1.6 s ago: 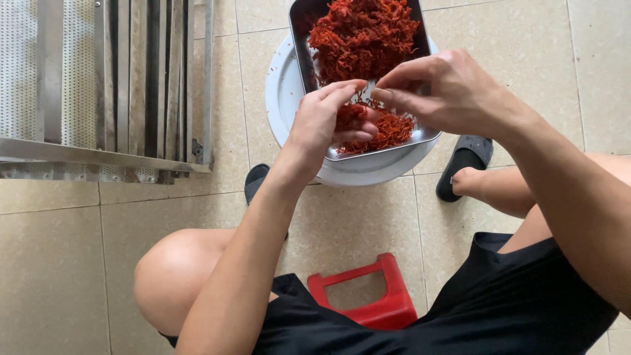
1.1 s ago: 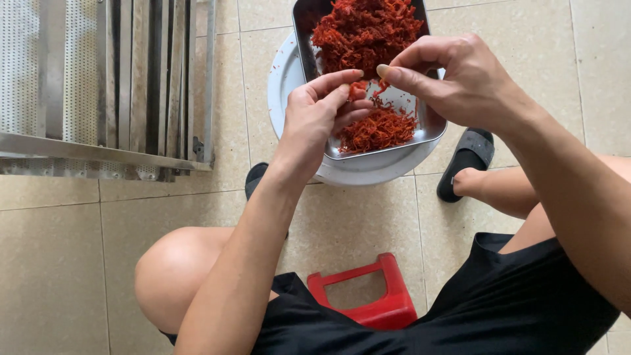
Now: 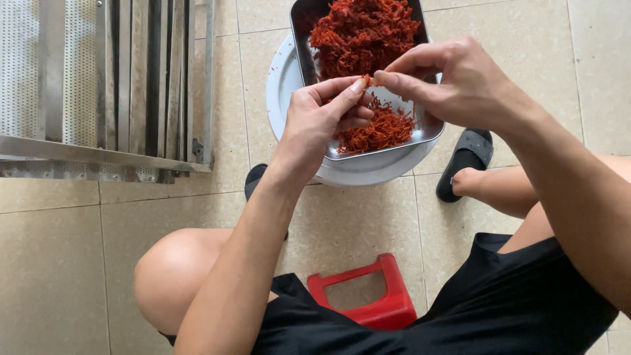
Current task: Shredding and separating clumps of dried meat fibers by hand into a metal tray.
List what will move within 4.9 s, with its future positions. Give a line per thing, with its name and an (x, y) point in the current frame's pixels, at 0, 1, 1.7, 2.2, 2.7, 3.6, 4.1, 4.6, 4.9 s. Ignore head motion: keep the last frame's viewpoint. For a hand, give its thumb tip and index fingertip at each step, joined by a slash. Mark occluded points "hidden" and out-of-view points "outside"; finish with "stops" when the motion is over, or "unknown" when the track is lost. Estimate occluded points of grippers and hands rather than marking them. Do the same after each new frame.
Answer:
small clump of red dried meat fibers: (365, 84) (371, 81) (369, 83) (368, 91) (353, 87) (357, 90) (363, 94) (358, 91) (346, 101)
left hand: (360, 87)/(369, 81) (362, 86)/(372, 83) (359, 87)/(368, 84) (364, 97)/(368, 97) (350, 87)/(357, 90) (353, 91)/(361, 96) (361, 94)/(367, 94) (354, 91)/(363, 89) (341, 102)/(352, 108)
right hand: (384, 89)/(385, 81) (385, 92)/(384, 87) (383, 98)/(376, 85) (382, 96)/(377, 87) (382, 92)/(387, 98) (376, 94)/(374, 87) (381, 97)/(376, 91) (384, 95)/(381, 90) (394, 98)/(386, 92)

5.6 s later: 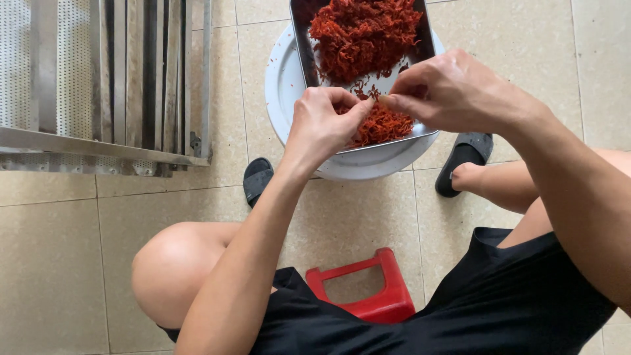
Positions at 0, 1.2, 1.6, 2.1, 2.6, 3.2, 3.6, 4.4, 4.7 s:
small clump of red dried meat fibers: (361, 101) (370, 86) (379, 84) (367, 92) (349, 85) (372, 76) (330, 60) (370, 64) (373, 64)
left hand: (368, 103)/(366, 116) (351, 93)/(369, 82) (364, 91)/(377, 84) (359, 86)/(371, 84) (346, 75)/(360, 77) (363, 82)/(371, 77) (321, 60)/(331, 57) (363, 76)/(375, 67) (365, 73)/(375, 67)
right hand: (395, 106)/(398, 101) (393, 82)/(396, 77) (397, 74)/(398, 69) (384, 83)/(385, 69) (397, 67)/(403, 65) (384, 87)/(389, 83) (388, 92)/(394, 87) (389, 79)/(386, 70) (388, 82)/(387, 75)

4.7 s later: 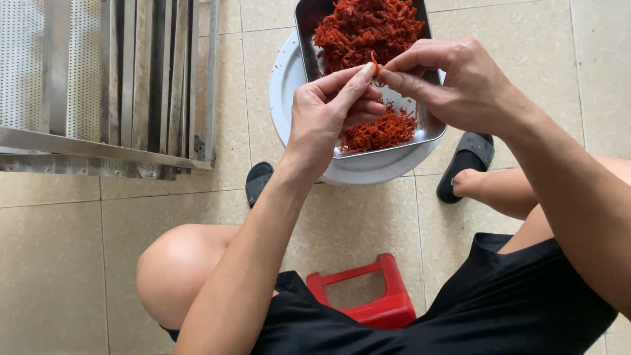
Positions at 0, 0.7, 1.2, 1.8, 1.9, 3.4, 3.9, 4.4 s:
small clump of red dried meat fibers: (374, 67) (376, 76) (377, 76) (376, 80) (374, 80) (345, 112) (343, 107) (369, 73)
left hand: (365, 76)/(375, 70) (370, 82)/(376, 74) (373, 85)/(381, 79) (373, 87)/(377, 78) (375, 91)/(378, 81) (347, 86)/(374, 98) (349, 89)/(368, 75) (368, 80)/(373, 71)

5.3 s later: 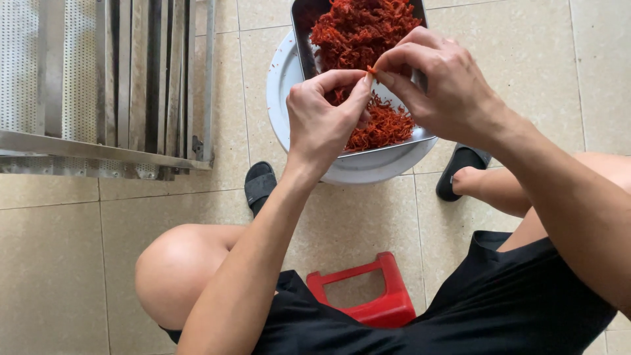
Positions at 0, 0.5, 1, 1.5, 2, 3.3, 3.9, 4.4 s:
small clump of red dried meat fibers: (369, 74) (341, 72) (373, 85) (358, 77) (369, 75) (354, 80) (341, 108) (345, 119)
left hand: (368, 85)/(370, 78) (337, 70)/(339, 69) (363, 84)/(371, 81) (352, 80)/(360, 80) (362, 83)/(366, 83) (350, 78)/(353, 79) (370, 106)/(368, 107) (347, 85)/(370, 103)
right hand: (383, 78)/(381, 73) (402, 53)/(402, 48) (381, 80)/(382, 73) (389, 76)/(390, 64) (380, 83)/(377, 75) (392, 73)/(392, 65) (391, 100)/(381, 90) (376, 105)/(374, 96)

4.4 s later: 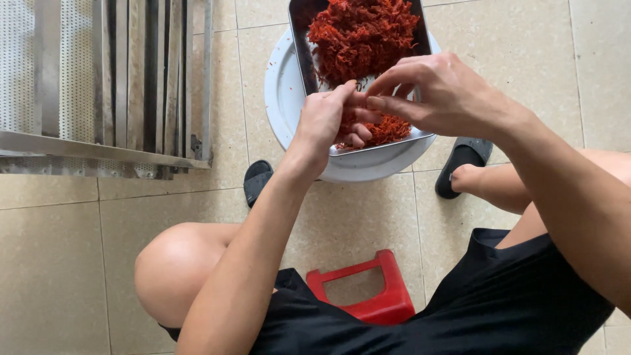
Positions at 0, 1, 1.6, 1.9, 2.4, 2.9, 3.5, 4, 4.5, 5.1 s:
small clump of red dried meat fibers: (346, 118) (341, 102) (345, 98) (344, 96) (356, 83) (355, 90) (357, 85) (357, 88) (356, 87) (325, 90)
left hand: (349, 84)/(372, 102) (347, 69)/(367, 76) (372, 93)/(379, 94) (370, 90)/(375, 95) (354, 85)/(361, 87) (365, 89)/(371, 90) (366, 84)/(365, 81) (367, 89)/(370, 76) (369, 88)/(370, 72) (342, 78)/(346, 67)
right hand: (377, 104)/(375, 94) (393, 76)/(393, 69) (384, 83)/(389, 81) (386, 74)/(393, 77) (388, 97)/(383, 86) (382, 89)/(380, 83) (386, 89)/(380, 79) (384, 91)/(380, 85) (382, 92)/(379, 85) (397, 80)/(395, 74)

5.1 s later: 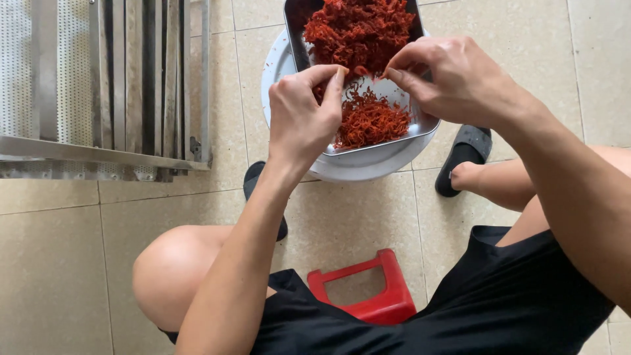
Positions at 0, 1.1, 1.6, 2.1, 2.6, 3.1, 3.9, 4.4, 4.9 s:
small clump of red dried meat fibers: (321, 92) (341, 101) (344, 118) (347, 117) (361, 101) (368, 89) (354, 87) (362, 91) (336, 76)
left hand: (338, 79)/(342, 69) (373, 96)/(372, 96) (355, 118)/(355, 124) (354, 81)/(367, 100) (368, 85)/(380, 76) (353, 74)/(371, 68) (348, 73)/(366, 53) (357, 70)/(369, 63) (331, 56)/(344, 55)
right hand: (393, 80)/(391, 75) (384, 88)/(380, 84) (397, 102)/(386, 98) (386, 96)/(381, 93) (378, 83)/(376, 75) (381, 72)/(382, 65) (384, 63)/(383, 68) (383, 64)/(383, 70) (385, 74)/(389, 68)

